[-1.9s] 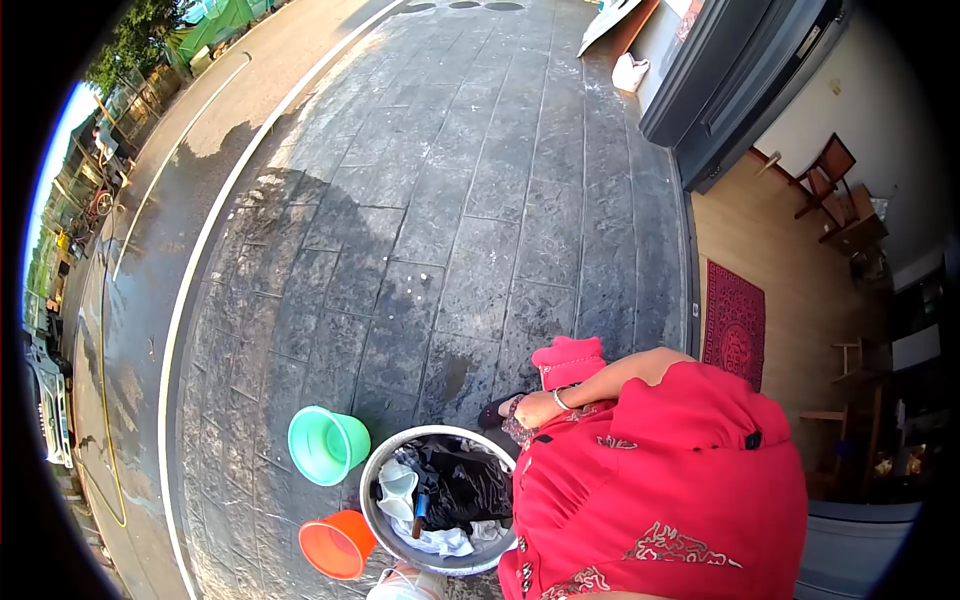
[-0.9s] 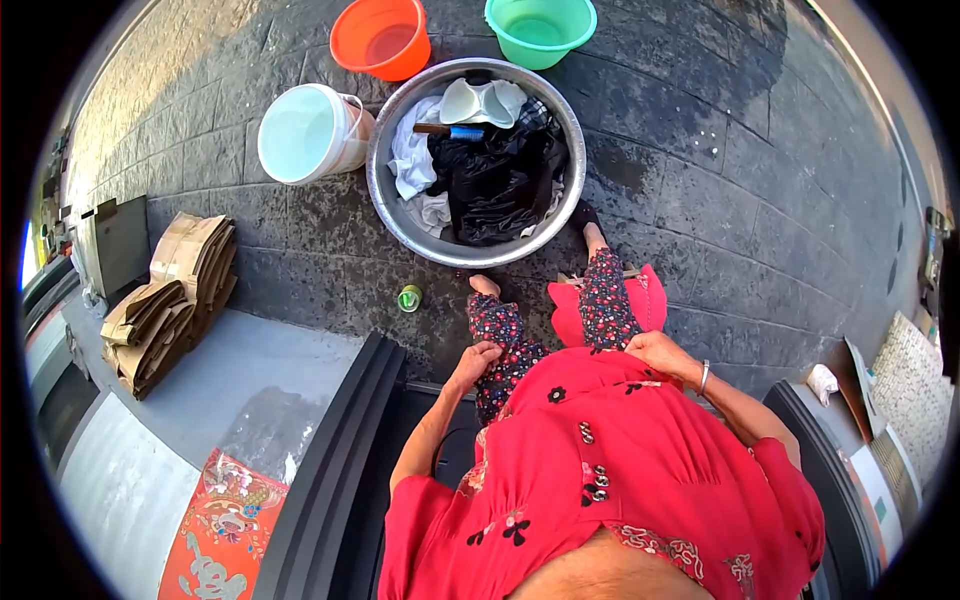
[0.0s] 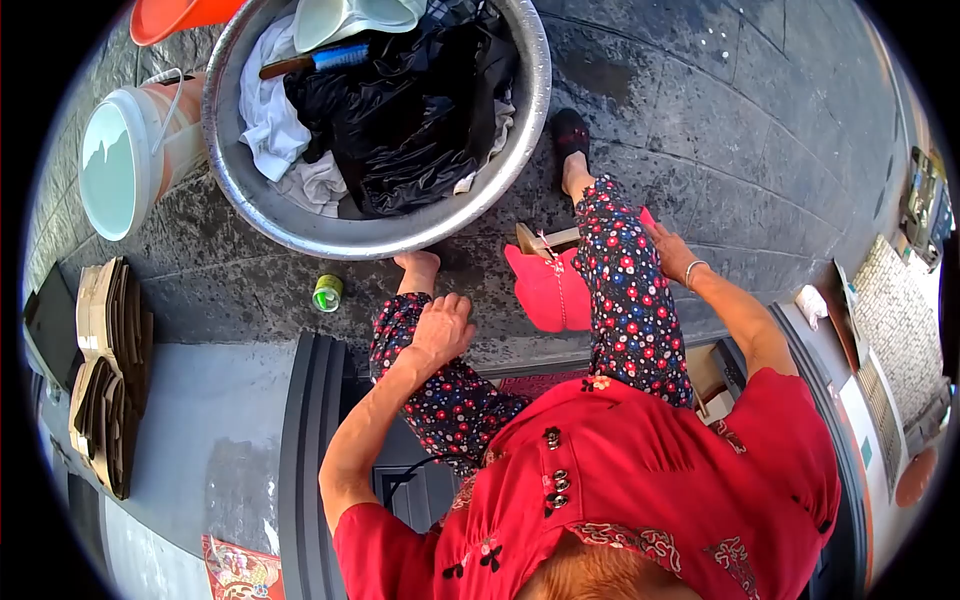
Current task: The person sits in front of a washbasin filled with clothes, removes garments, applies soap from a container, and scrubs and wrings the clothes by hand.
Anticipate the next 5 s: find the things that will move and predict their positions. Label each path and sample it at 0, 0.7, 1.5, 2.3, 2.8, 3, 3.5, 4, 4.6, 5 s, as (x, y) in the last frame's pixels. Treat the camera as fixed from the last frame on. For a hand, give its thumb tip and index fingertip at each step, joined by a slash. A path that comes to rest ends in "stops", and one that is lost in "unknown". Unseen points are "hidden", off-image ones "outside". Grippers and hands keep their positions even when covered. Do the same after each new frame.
small wooden stool with red cushion: (564, 279) (547, 301) (480, 281) hidden hidden hidden (496, 277) stops
white bra: (354, 16) (354, 16) (354, 16) (354, 16) (354, 16) (354, 16) (354, 16) (354, 16) (378, 20) (395, 92)
left hand: (469, 331)/(465, 303) (533, 307)/(538, 291) (500, 296)/(499, 287) (448, 339)/(452, 333) (431, 335)/(435, 329) (347, 358)/(347, 351) (339, 160)/(333, 150) (310, 73)/(307, 48) (399, 58)/(400, 56) (447, 147)/(435, 147)
right hand: (650, 258)/(642, 234) (603, 232)/(607, 233) (602, 230)/(601, 230) (618, 252)/(616, 250) (649, 231)/(648, 221) (683, 279)/(684, 252) (427, 190)/(414, 166) (462, 132)/(446, 123) (447, 151)/(435, 150) (434, 165)/(421, 166)

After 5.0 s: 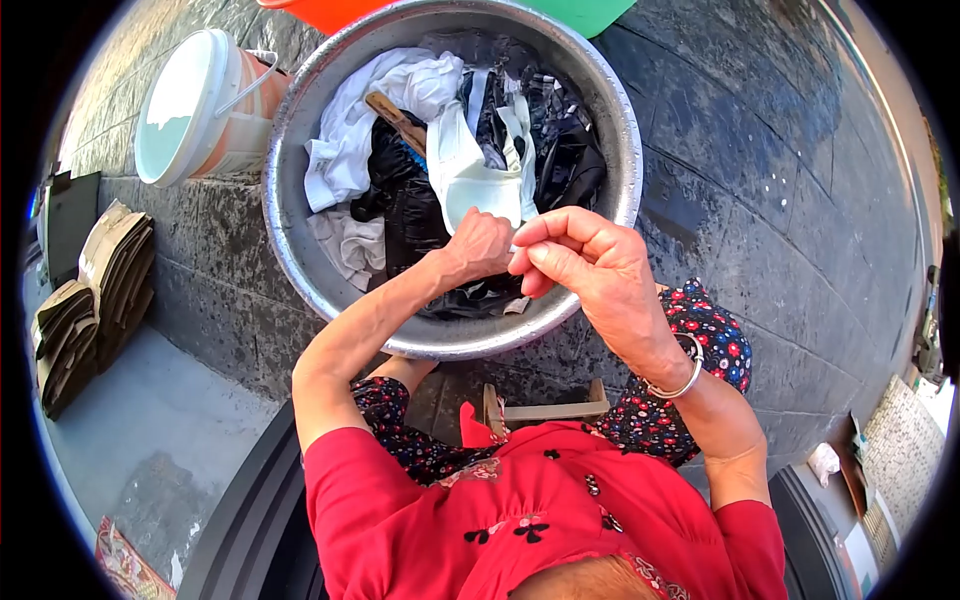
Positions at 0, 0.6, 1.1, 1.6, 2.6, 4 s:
white bra: (480, 172) (478, 234) (485, 225) (485, 253) hidden hidden
shiny black garment: (420, 225) (420, 225) (420, 225) (420, 225) (478, 215) (462, 163)
left hand: (518, 253)/(503, 251) (509, 258)/(499, 203) (509, 240)/(487, 208) (490, 251)/(489, 251) (495, 256)/(494, 226) (433, 142)/(433, 139)
right hand: (539, 247)/(520, 243) (520, 249)/(502, 243) (488, 287)/(472, 284) (567, 185)/(545, 175) (650, 166)/(633, 156) (636, 166)/(620, 156)

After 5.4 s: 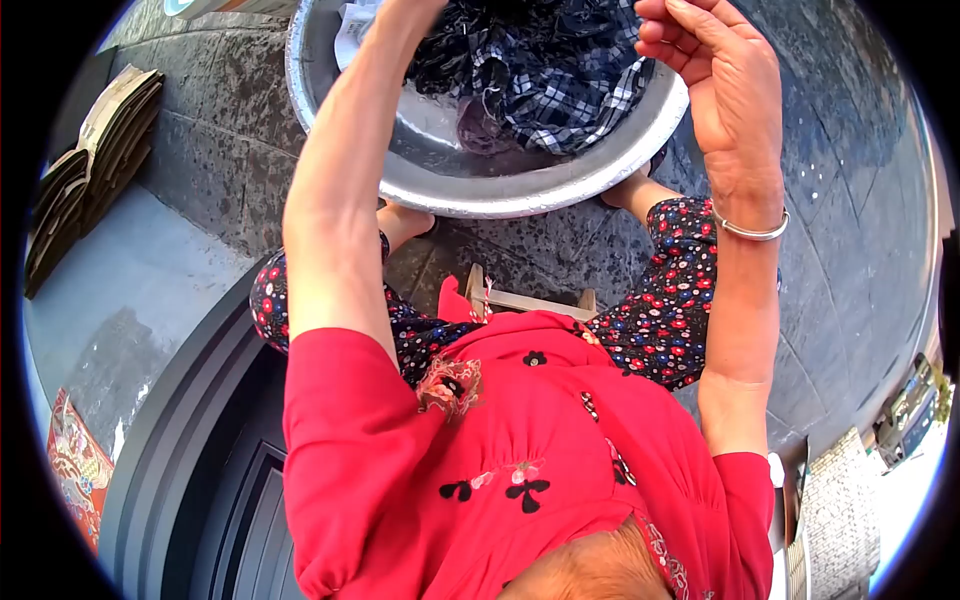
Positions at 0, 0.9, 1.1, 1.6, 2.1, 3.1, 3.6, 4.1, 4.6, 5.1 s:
dark purple garment: (483, 129) (414, 68) (426, 75) (464, 129) stops
white garment: (355, 30) (355, 30) (355, 30) (355, 30) (358, 3) outside outside outside outside outside
pink garment: hidden hidden hidden hidden (349, 68) (398, 42) outside outside stops
left hand: outside (391, 24)/(402, 24) (396, 84)/(398, 76) (394, 48)/(375, 21) outside (382, 13)/(386, 17) unknown
right hand: outside outside outside (623, 4)/(606, 1) (608, 4)/(593, 0) (616, 1)/outside outside (656, 3)/outside (624, 4)/outside (638, 12)/(619, 6)

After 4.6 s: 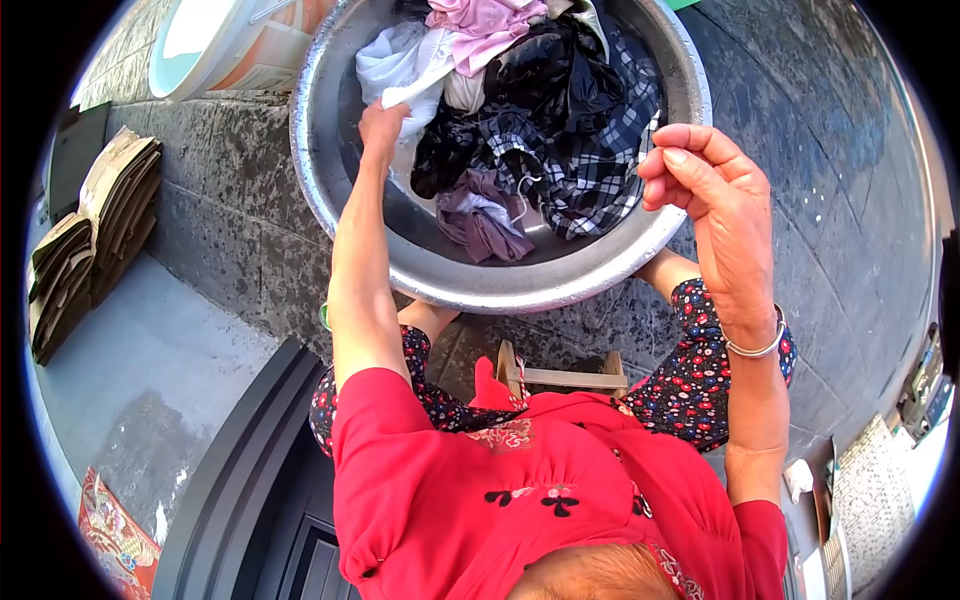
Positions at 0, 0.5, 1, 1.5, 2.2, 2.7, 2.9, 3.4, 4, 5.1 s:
beige garment: (465, 88) (465, 88) (467, 52) (373, 39) (538, 225) (546, 191) (520, 198) (587, 228) (497, 220) (619, 204)
white garment: (402, 67) (384, 90) stops
left hand: (405, 111)/(400, 101) (452, 93)/(426, 91) (389, 31)/(382, 33) outside (316, 114)/(345, 97) (360, 121)/(376, 120) (334, 113)/(349, 109) (409, 172)/(385, 120) (318, 105)/(339, 101) (498, 166)/(501, 164)
right hand: (678, 149)/(657, 139) (693, 161)/(672, 150) (712, 165)/(687, 152) (709, 149)/(689, 137) (624, 120)/(599, 115) (679, 96)/(640, 85) (677, 97)/(638, 86) (714, 82)/(666, 75) (612, 121)/(607, 92) (698, 70)/(653, 47)

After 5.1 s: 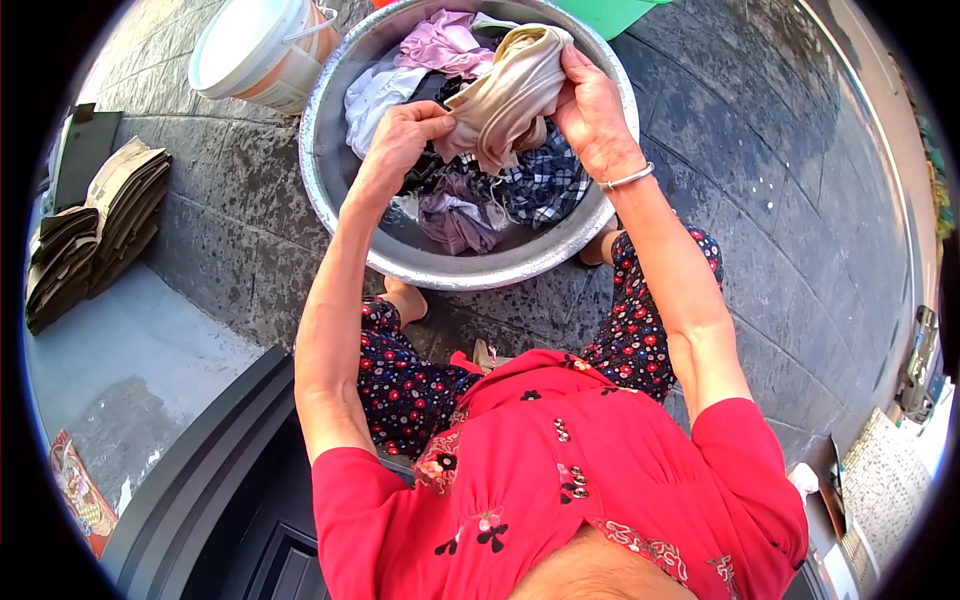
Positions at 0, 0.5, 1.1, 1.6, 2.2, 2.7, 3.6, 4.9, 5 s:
beige garment: (506, 93) (456, 101) (498, 105) (530, 137) (518, 126) (532, 126) (455, 114) (441, 131) (429, 134)
left hand: (452, 123)/(456, 125) (425, 63)/(428, 68) (427, 66)/(434, 69) (496, 72)/(468, 80) (446, 95)/(462, 77) (502, 93)/(507, 112) (316, 62)/(325, 62) (339, 86)/(357, 74) (330, 87)/(347, 71)
right hand: (571, 44)/(543, 38) (475, 146)/(483, 90) (520, 96)/(517, 88) (532, 86)/(522, 85) (528, 84)/(518, 96) (542, 63)/(522, 77) (573, 63)/(563, 73) (517, 139)/(528, 104) (529, 147)/(535, 132)

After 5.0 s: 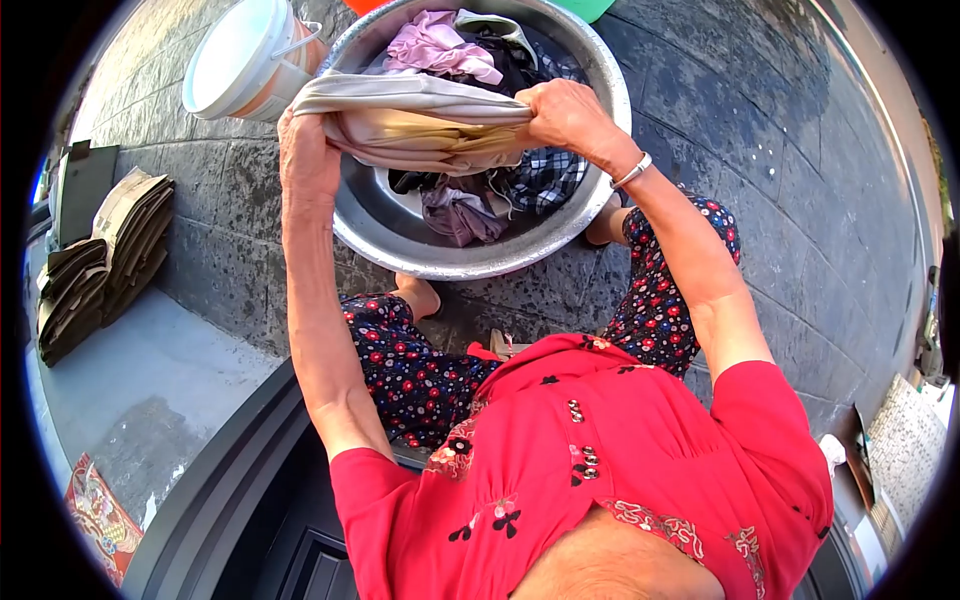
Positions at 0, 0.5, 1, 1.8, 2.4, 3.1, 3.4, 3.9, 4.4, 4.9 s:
beige garment: (420, 123) (444, 117) (432, 133) (460, 122) (460, 113) (469, 115) (468, 118) (491, 116) (456, 108) (438, 123)
left hand: (321, 88)/(335, 72) (363, 100)/(360, 95) (358, 96)/(366, 80) (410, 97)/(421, 88) (408, 106)/(377, 72) (375, 74)/(384, 73) (380, 75)/(388, 74) (431, 80)/(435, 86) (360, 58)/(378, 55) (386, 22)/(402, 20)
right hand: (520, 127)/(524, 112) (512, 63)/(496, 54) (517, 150)/(505, 138) (494, 135)/(478, 98) (518, 107)/(485, 84) (519, 124)/(498, 109) (523, 102)/(490, 78) (507, 76)/(479, 76) (517, 73)/(527, 80) (443, 146)/(461, 129)

